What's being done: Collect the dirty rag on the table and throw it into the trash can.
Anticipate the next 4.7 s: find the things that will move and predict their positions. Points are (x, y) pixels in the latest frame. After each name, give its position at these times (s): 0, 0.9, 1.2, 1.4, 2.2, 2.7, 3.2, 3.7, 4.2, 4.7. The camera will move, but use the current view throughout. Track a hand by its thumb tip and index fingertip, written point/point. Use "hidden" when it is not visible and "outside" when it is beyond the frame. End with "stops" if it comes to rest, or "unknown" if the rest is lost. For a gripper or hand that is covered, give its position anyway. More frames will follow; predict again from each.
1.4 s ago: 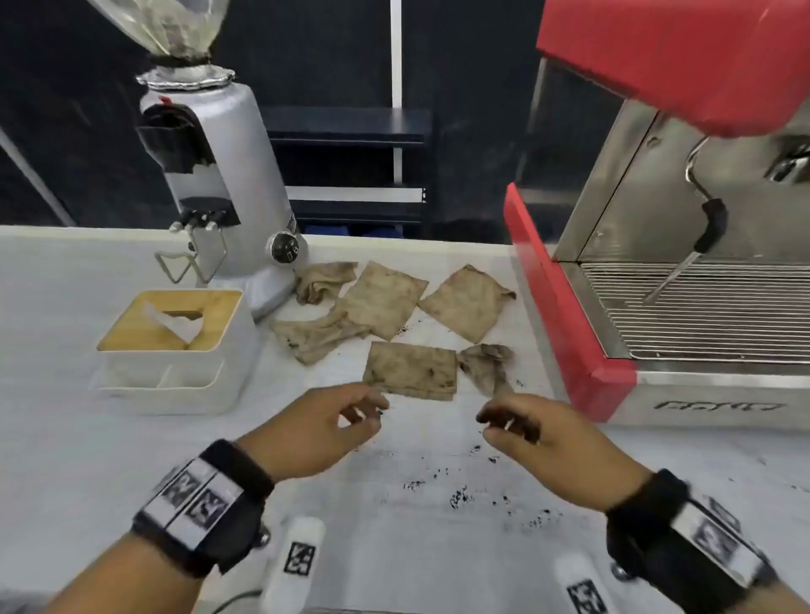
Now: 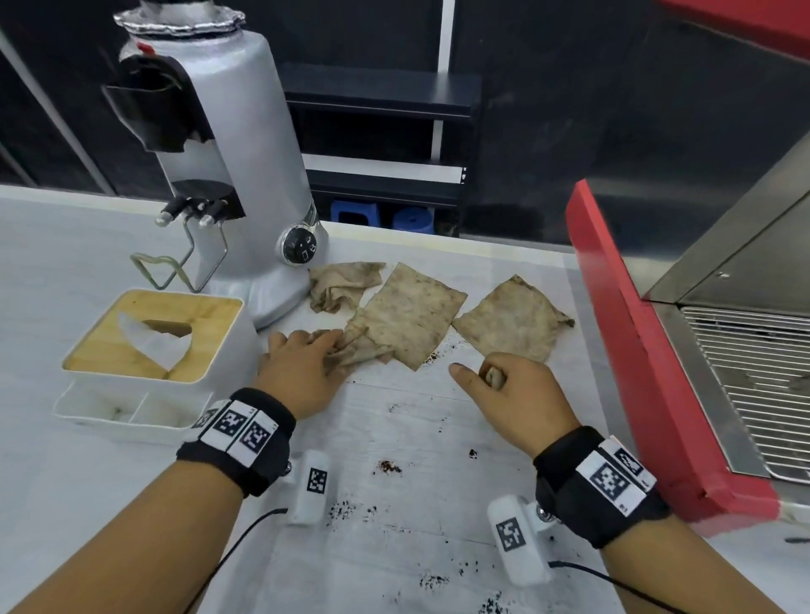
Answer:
crumpled dirty brown rag: (354, 348) (323, 342) hidden hidden hidden hidden hidden hidden hidden hidden
crumpled dirty brown rag: (342, 285) (342, 285) (359, 275) (366, 276) (354, 297) (405, 362) (652, 582) outside hidden outside
square dirty brown rag: (408, 314) (408, 314) (408, 314) (408, 314) (395, 299) (505, 352) outside hidden hidden hidden
square dirty brown rag: (514, 320) (509, 315) (492, 298) (474, 297) (420, 335) hidden hidden hidden hidden hidden
left hand: (345, 368)/(338, 334) (299, 326)/(322, 309) (357, 290)/(351, 260) (353, 287)/(357, 250) (364, 279)/(339, 296) (415, 354)/(397, 362) outside unknown
right hand: (456, 366)/(497, 396) (499, 339)/(501, 315) (505, 304)/(505, 313) (480, 277)/(487, 314) (420, 302)/(424, 313) (463, 390)/(511, 385) outside unknown

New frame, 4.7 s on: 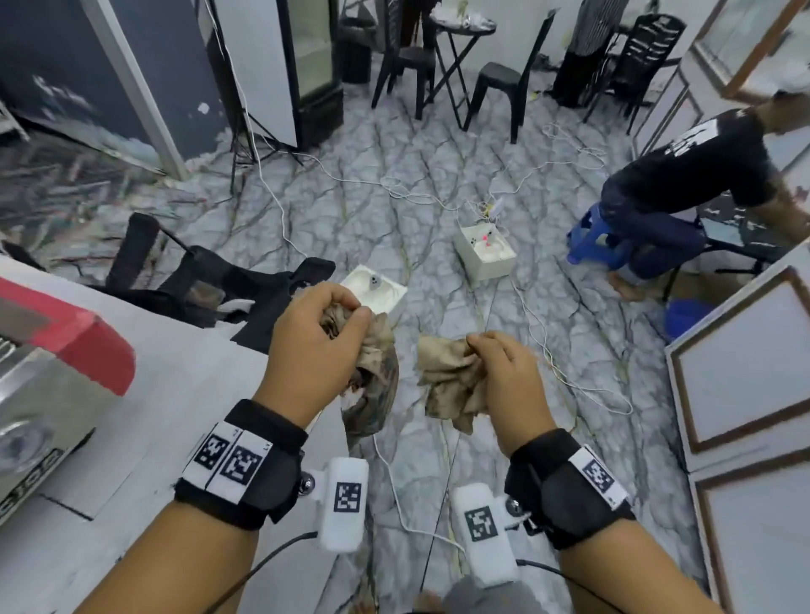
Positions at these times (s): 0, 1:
crumpled dirty brown rag: (361, 342) (324, 316)
square dirty brown rag: (449, 376) (357, 306)
left hand: (364, 308)/(360, 313) (319, 324)/(317, 326)
right hand: (471, 335)/(468, 365) (362, 303)/(362, 304)

